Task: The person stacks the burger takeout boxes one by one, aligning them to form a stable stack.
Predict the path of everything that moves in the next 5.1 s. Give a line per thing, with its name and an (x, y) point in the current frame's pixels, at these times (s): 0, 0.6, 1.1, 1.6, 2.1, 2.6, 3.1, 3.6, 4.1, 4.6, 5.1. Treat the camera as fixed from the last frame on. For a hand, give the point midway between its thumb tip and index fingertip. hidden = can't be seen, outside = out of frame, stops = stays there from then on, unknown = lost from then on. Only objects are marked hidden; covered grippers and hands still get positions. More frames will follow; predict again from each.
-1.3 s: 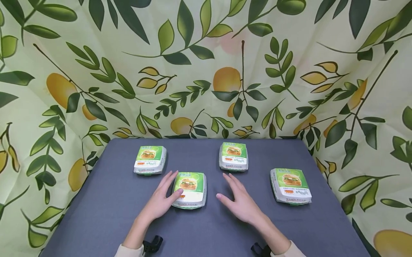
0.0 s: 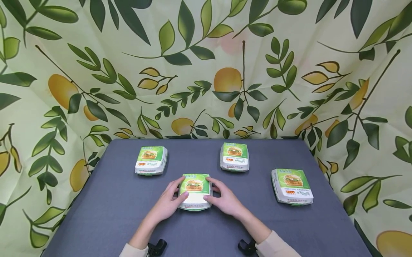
green and white burger box: (195, 192) (208, 194) (213, 195) (213, 196) (213, 195) (212, 195) (212, 199) stops
left hand: (188, 187) (201, 189) (207, 190) (208, 195) stops
right hand: (206, 189) (219, 190) (225, 192) (225, 192) (225, 192) (234, 182) (244, 164) (245, 156) stops

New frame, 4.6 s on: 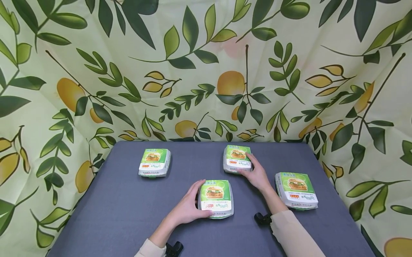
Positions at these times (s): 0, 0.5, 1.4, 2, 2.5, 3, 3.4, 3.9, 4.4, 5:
green and white burger box: (238, 159) (237, 158) (236, 159) (232, 169) (229, 175) (226, 181) (222, 183) (220, 183) (218, 184) (217, 186)
left hand: (211, 197) (211, 198) (211, 197) (211, 197) (211, 196) (210, 194) (211, 191) (210, 188) stops
right hand: (245, 162) (246, 161) (246, 162) (242, 172) (239, 180) (237, 185) (235, 188) (234, 187) (231, 189) (232, 191)

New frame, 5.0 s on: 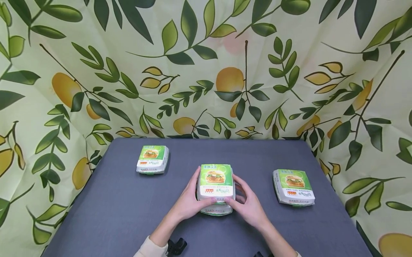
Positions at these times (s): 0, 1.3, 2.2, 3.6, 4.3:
green and white burger box: (294, 188) (294, 188) (293, 188) (280, 183) (269, 175)
right hand: (230, 188) (286, 182) (307, 182) (289, 186) (278, 178)

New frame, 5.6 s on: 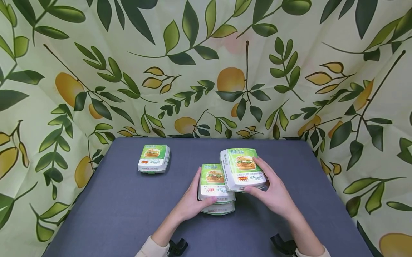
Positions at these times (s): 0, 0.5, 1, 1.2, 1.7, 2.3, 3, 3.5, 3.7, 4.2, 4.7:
green and white burger box: (243, 170) (233, 171) (230, 172) (227, 172) (223, 173) (221, 170) stops
left hand: (210, 183) (210, 183) (210, 183) (210, 183) (209, 178) (208, 173) (207, 171) stops
right hand: (252, 174) (242, 175) (243, 174) (240, 175) stops

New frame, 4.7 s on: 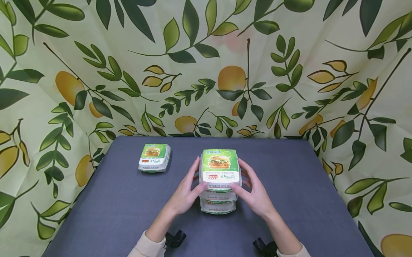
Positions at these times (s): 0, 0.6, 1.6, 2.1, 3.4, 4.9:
green and white burger box: (154, 158) (154, 158) (155, 158) (155, 157) (166, 151) (185, 148)
left hand: (204, 171) (181, 164) (150, 157) (150, 158) (161, 153) (177, 150)

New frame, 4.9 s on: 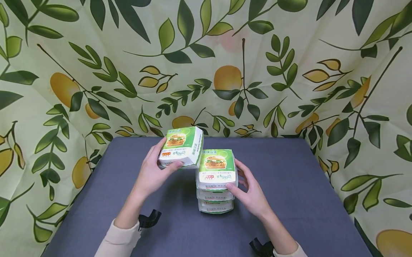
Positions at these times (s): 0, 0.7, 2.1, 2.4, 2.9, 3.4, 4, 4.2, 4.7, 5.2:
green and white burger box: (182, 148) (194, 151) (208, 150) (212, 150) (215, 152) stops
left hand: (174, 150) (188, 154) (203, 152) (204, 152) (205, 159) stops
right hand: (233, 173) (233, 174) (235, 161) (234, 159) (236, 159) (239, 158) stops

